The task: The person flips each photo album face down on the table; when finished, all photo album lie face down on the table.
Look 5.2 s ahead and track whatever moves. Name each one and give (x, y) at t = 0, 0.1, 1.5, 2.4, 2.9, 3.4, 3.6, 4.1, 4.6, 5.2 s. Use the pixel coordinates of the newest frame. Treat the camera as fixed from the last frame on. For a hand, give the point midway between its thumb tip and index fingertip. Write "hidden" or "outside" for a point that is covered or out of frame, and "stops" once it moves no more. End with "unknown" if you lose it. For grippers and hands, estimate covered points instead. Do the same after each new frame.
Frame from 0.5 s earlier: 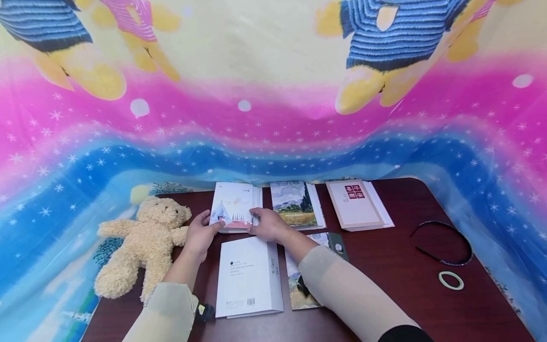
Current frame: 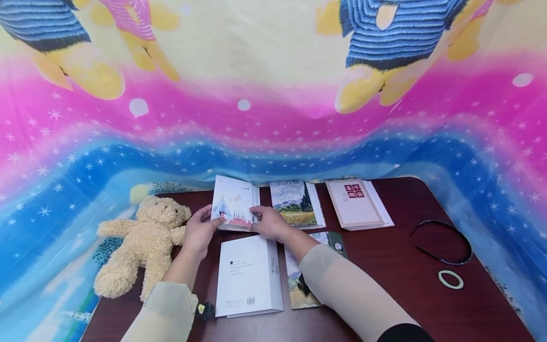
white album with pastel sailboat cover: (234, 203) (234, 202) (234, 198) (236, 197) (239, 196) (242, 196) (245, 196) stops
left hand: (219, 211) (219, 210) (228, 200) (236, 201) (239, 201) (244, 202) (247, 203) (254, 205) (257, 207) (256, 210)
right hand: (252, 219) (251, 219) (244, 218) (241, 217) (248, 197) (249, 181) (249, 177) (251, 180) (252, 183) (256, 187)

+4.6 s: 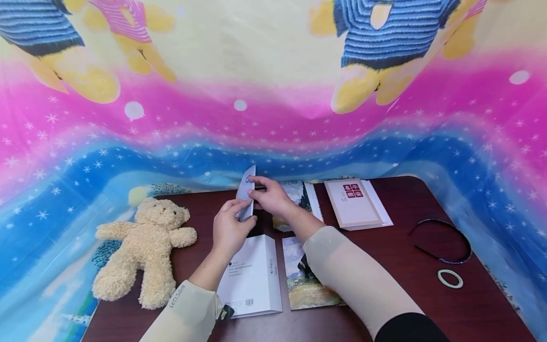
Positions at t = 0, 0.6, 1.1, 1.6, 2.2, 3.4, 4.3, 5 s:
white album with pastel sailboat cover: (245, 194) (245, 196) (243, 200) (240, 203) (237, 207) (231, 208) stops
left hand: (255, 208) (253, 211) (250, 215) (240, 223) (230, 227) stops
right hand: (250, 184) (254, 188) (255, 192) (256, 194) (255, 198) (252, 201) (254, 207) (256, 211)

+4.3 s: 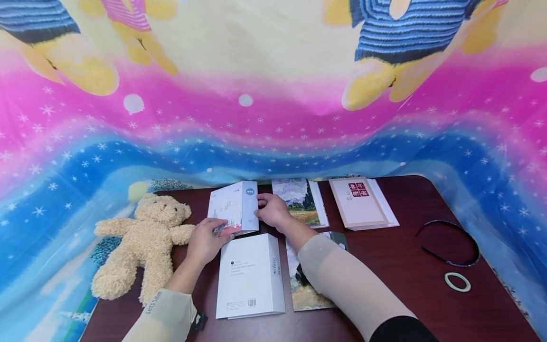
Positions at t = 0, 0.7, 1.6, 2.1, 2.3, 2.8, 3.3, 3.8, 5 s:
left hand: (231, 229) (233, 229) (246, 221) (259, 214) (263, 212) (270, 212) (278, 213) (282, 216) (280, 212)
right hand: (257, 205) (260, 209) (280, 205) (296, 203) (302, 204) (313, 205) (318, 207) stops

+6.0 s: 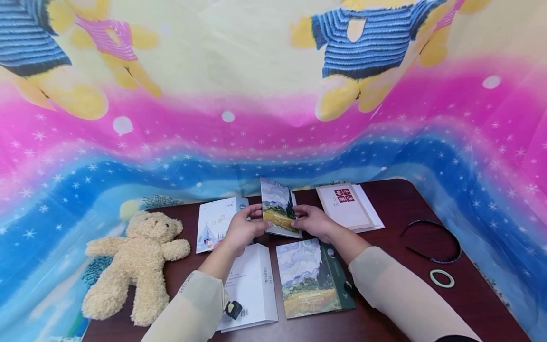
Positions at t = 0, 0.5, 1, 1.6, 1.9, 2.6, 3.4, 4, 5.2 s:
green album with wheat field painting: (279, 207) (277, 206) (273, 205) (269, 205) (268, 204) (265, 203) (265, 202) (268, 200) (280, 199)
left hand: (269, 215) (269, 212) (268, 210) (269, 209) (269, 208) (270, 208) (272, 208) (276, 208) (287, 212)
right hand: (295, 216) (291, 216) (286, 217) (282, 218) (279, 219) (275, 221) (277, 197) (277, 186) (288, 188)

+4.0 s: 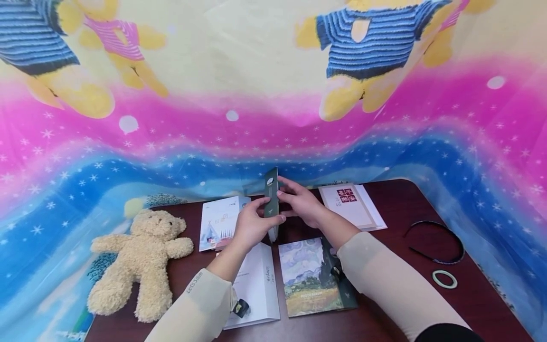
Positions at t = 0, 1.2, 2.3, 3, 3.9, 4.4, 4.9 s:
green album with wheat field painting: (271, 199) (283, 199) (284, 204) (285, 207) (284, 212) stops
left hand: (279, 207) (289, 211) (289, 218) (289, 223) stops
right hand: (280, 185) (291, 187) (300, 193) (304, 199) (306, 208) (305, 211) (306, 213)

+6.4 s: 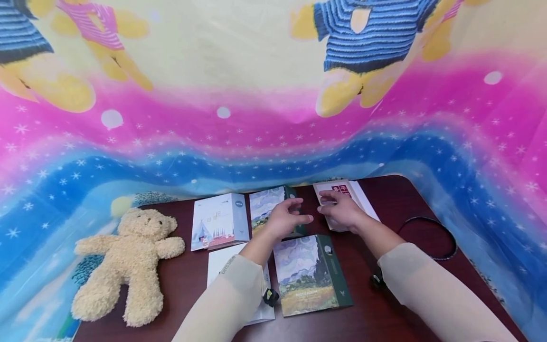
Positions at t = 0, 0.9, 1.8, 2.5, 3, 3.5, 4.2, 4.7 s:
left hand: (311, 208) (327, 211) (331, 211) (332, 213) (334, 213) (335, 210) (335, 206) (337, 203)
right hand: (322, 201) (353, 198) (362, 203) (361, 205) (360, 207) (359, 207) (355, 207) (353, 207)

